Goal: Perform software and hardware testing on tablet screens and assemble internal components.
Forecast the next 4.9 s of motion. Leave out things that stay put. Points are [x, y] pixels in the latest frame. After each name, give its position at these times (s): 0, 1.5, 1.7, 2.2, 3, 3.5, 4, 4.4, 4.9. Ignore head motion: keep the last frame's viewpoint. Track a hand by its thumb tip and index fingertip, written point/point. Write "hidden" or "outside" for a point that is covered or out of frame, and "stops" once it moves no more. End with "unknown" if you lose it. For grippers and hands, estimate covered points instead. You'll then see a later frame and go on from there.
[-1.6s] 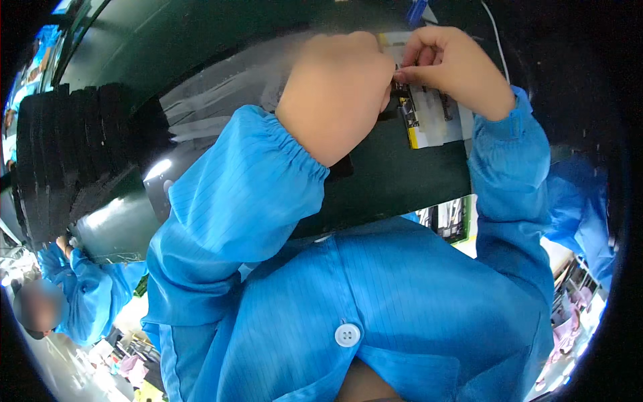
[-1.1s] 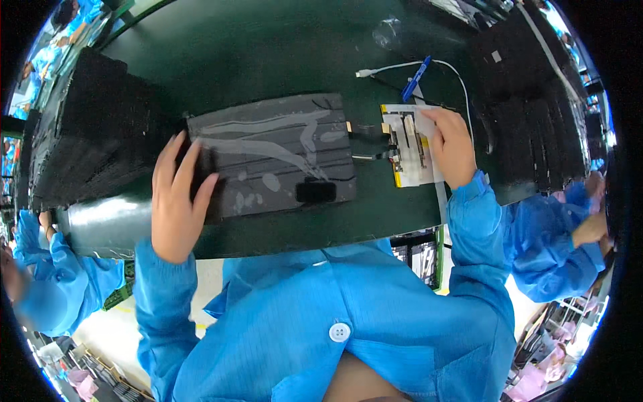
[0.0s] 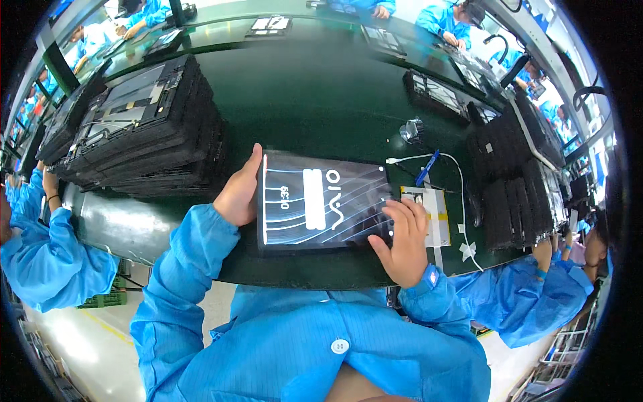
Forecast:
tablet screen panel: [325, 201] [321, 181] [321, 182] [344, 167] [324, 178] stops
clear protective film: [325, 201] [319, 181] [318, 182] [354, 178] [326, 204] stops
left hand: [256, 146]/[285, 166] [257, 132]/[288, 140] [252, 129]/[288, 140] [282, 158]/[290, 150] [268, 177]/[281, 153] [266, 181]/[278, 152] [271, 182]/[280, 154] [275, 182]/[284, 153] [277, 183]/[285, 154]
right hand: [370, 237]/[387, 208] [293, 137]/[286, 122] [272, 124]/[265, 111] [275, 190]/[257, 180] [530, 207]/[534, 197] [507, 211]/[511, 198] [489, 199]/[494, 182] [477, 188]/[481, 169] [469, 184]/[475, 161]

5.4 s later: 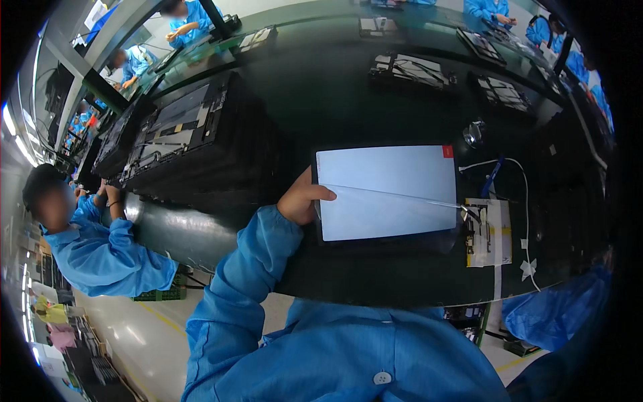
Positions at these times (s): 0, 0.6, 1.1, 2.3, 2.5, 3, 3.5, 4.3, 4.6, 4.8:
clear protective film: [387, 218] [387, 218] [389, 220] [383, 197] [393, 191] [398, 198] [382, 193] [481, 203] [403, 197] [392, 192]
left hand: [333, 197]/[343, 163] [333, 198]/[344, 163] [332, 199]/[342, 162] [298, 148]/[343, 153] [302, 149]/[344, 154] [306, 149]/[346, 153] [341, 185]/[351, 160] [326, 148]/[349, 161] [312, 146]/[344, 156] [310, 146]/[342, 153]
right hand: [527, 192]/[534, 161] [523, 190]/[531, 154] [523, 189]/[533, 149] [429, 215]/[418, 167] [410, 138]/[393, 127] [464, 252]/[457, 241] [395, 242]/[387, 212] [552, 152]/[531, 171] [486, 204]/[467, 181] [420, 222]/[411, 193]

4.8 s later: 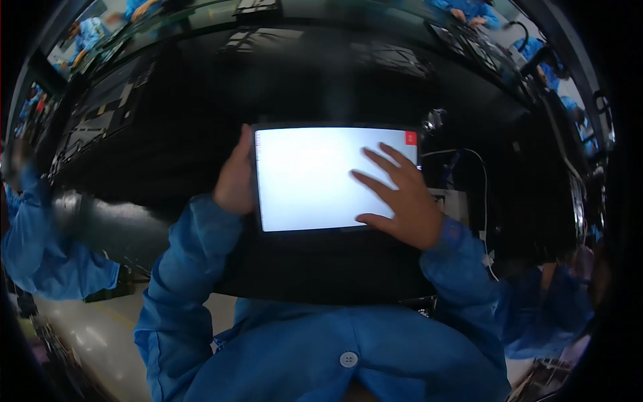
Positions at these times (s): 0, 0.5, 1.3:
right hand: [369, 212]/[358, 181] [411, 215]/[422, 154] [362, 247]/[368, 243]

